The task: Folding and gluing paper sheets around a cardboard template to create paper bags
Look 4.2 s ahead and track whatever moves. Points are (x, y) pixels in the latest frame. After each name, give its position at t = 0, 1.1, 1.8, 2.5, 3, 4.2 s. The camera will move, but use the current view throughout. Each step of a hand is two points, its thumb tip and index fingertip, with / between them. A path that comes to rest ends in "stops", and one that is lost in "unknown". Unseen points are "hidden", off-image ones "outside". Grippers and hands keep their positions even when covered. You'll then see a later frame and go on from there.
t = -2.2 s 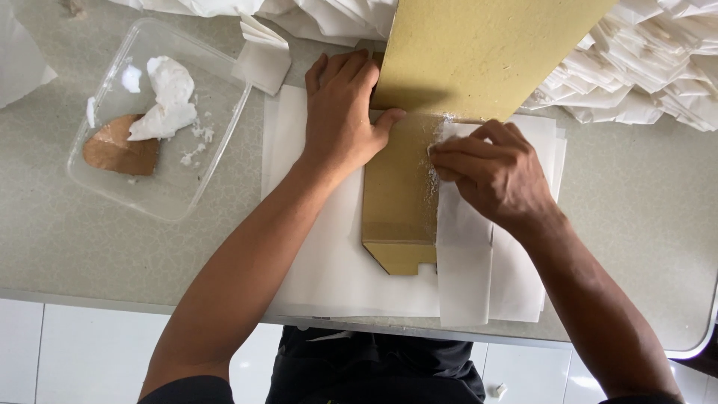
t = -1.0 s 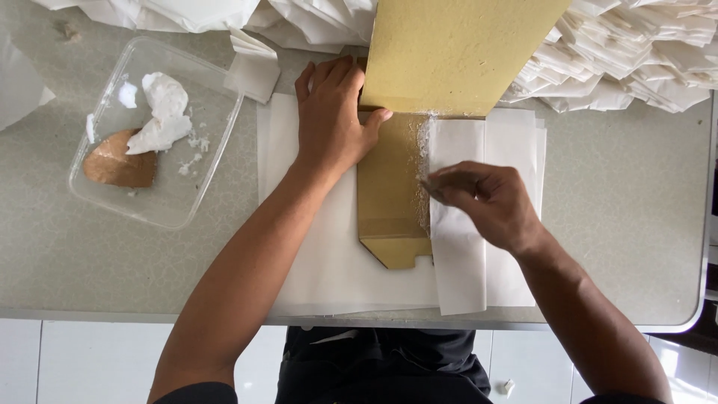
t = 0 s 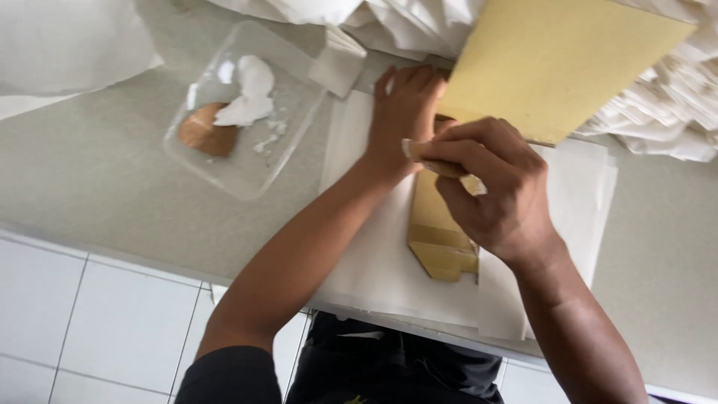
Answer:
brown cardboard glue spreader: (435, 159) (274, 50) (519, 183) (501, 243) (498, 236) (530, 158)
left hand: (451, 121)/(442, 95) (456, 129)/(437, 106) (457, 124)/(434, 108) (455, 124)/(432, 107) (455, 123)/(431, 108) (447, 130)/(434, 98)
right hand: (441, 154)/(422, 149) (279, 61)/(282, 44) (510, 183)/(521, 186) (499, 228)/(491, 234) (494, 228)/(491, 234) (536, 158)/(545, 143)

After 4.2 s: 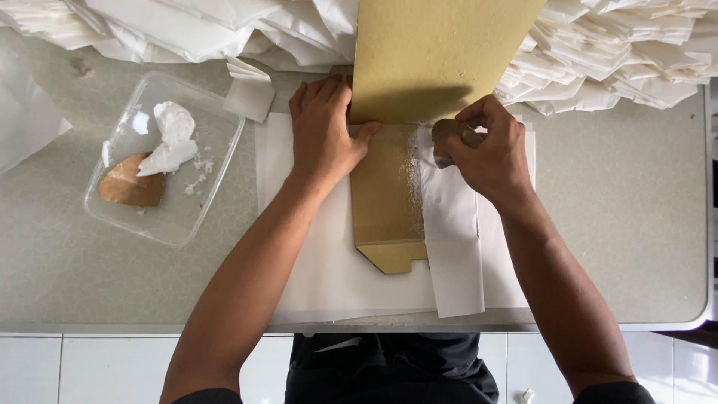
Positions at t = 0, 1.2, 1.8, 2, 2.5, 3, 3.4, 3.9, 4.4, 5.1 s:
brown cardboard glue spreader: (450, 140) (452, 132) (445, 139) (443, 140) (441, 137) (462, 154) (433, 189) (454, 189) (424, 210) (430, 235)
right hand: (455, 139)/(460, 124) (459, 132)/(464, 116) (454, 136)/(459, 123) (451, 136)/(457, 123) (448, 135)/(454, 123) (472, 150)/(477, 137) (440, 190)/(424, 206) (451, 197)/(468, 182) (418, 207)/(419, 204) (429, 218)/(420, 223)

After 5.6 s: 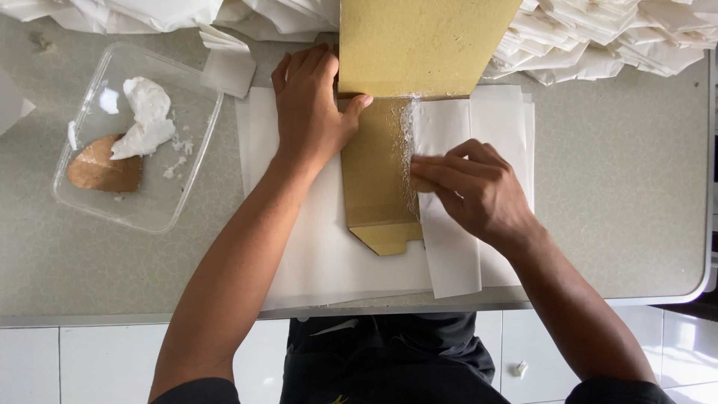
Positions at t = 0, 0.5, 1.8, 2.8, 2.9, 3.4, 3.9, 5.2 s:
brown cardboard glue spreader: (421, 178) (419, 209) (209, 76) (429, 217) (420, 198) (422, 236) (431, 263) (437, 267)
left hand: (365, 98)/(335, 86) (367, 96)/(336, 85) (399, 93)/(374, 57) (366, 97)/(335, 84) (366, 97)/(336, 84) (367, 97)/(335, 82) (365, 98)/(338, 78) (370, 97)/(339, 85)
right hand: (416, 183)/(413, 179) (416, 202)/(412, 206) (198, 79)/(212, 61) (434, 206)/(424, 216) (419, 196)/(415, 194) (424, 224)/(415, 228) (429, 252)/(427, 262) (440, 262)/(430, 270)

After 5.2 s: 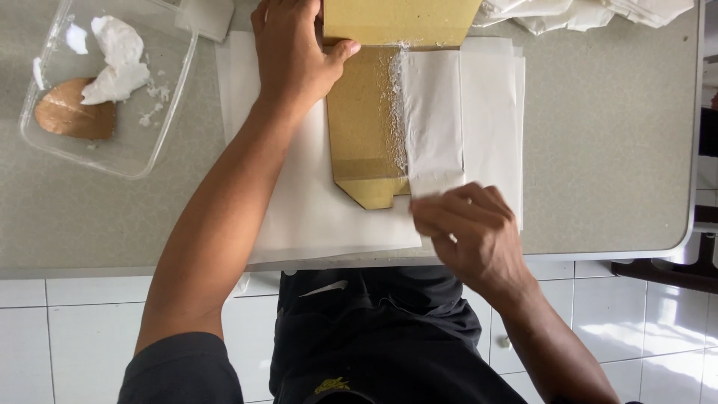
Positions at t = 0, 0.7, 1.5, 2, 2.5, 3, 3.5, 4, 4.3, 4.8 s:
brown cardboard glue spreader: (423, 218) (414, 208) (410, 238) (443, 246) (112, 119) (107, 147) (123, 136) stops
white paper sheet: (433, 155) (433, 155) (433, 155) (433, 155) (433, 155) (433, 155) (433, 155) (298, 169) (302, 169) (301, 159)
left hand: (354, 46)/(322, 30) (353, 45)/(318, 26) (354, 45)/(321, 26) (355, 44)/(318, 27) (351, 36)/(319, 11) (348, 36)/(317, 13) outside (305, 75)/(289, 35) (304, 80)/(299, 35) (265, 62)/(259, 25)
right hand: (425, 210)/(415, 218) (414, 210)/(406, 205) (407, 242)/(403, 234) (432, 249)/(411, 244) (136, 105)/(117, 126) (139, 165)/(101, 137) outside/(462, 23) (444, 18)/(460, 25) (434, 24)/(460, 25) (433, 26)/(460, 20)

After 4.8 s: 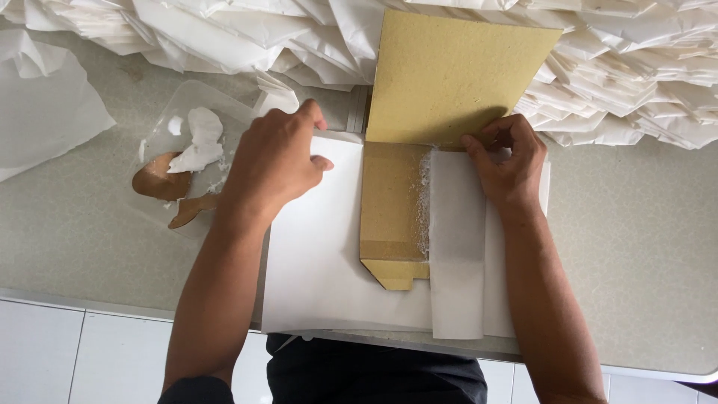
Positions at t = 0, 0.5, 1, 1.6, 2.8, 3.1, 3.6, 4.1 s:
white paper sheet: (334, 236) (338, 235) (402, 245) (420, 244) (349, 233) (402, 242) (419, 242) (419, 241)
left hand: (316, 160)/(317, 130) (331, 134)/(321, 117) (432, 147)/(436, 140) (441, 153)/(441, 146) (344, 128)/(329, 120) (427, 145)/(420, 141) (441, 160)/(435, 157) (436, 160)/(438, 149)
right hand: (466, 135)/(491, 133) (466, 152)/(490, 135) (465, 151)/(490, 137) (462, 148)/(488, 138) (466, 151)/(489, 138) (467, 149)/(484, 139) stops

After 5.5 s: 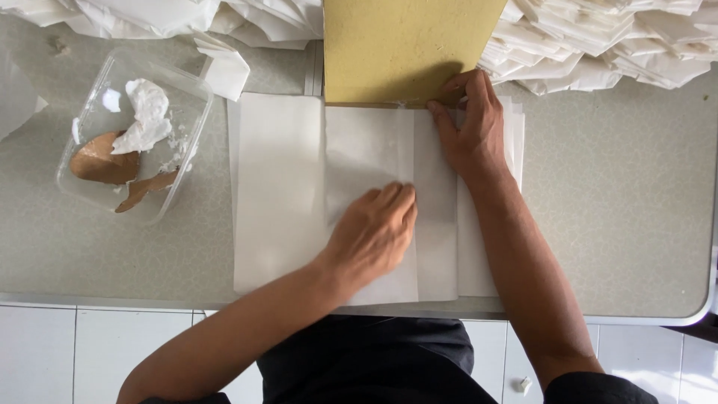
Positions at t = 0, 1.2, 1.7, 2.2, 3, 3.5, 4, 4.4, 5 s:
white paper sheet: (390, 180) (398, 193) (402, 189) (414, 210) stops
yellow folding cardboard template: (396, 82) (396, 82) (396, 82) (396, 82) (396, 82) (396, 82) (396, 82) (401, 123) (390, 142)
left hand: (401, 216)/(406, 202) (395, 246)/(397, 227) (387, 234)/(393, 217) (394, 187)/(387, 171) (405, 153)/(408, 139) (407, 268)/(407, 245) (419, 232)/(423, 235) (272, 47)/(297, 84) (384, 143)/(377, 112)
right hand: (435, 107)/(450, 94) (437, 107)/(450, 94) (437, 109)/(451, 95) (437, 108)/(451, 95) (438, 107)/(452, 95) (438, 108)/(453, 94) (436, 109)/(453, 92) (490, 102)/(475, 99) (439, 111)/(476, 77)

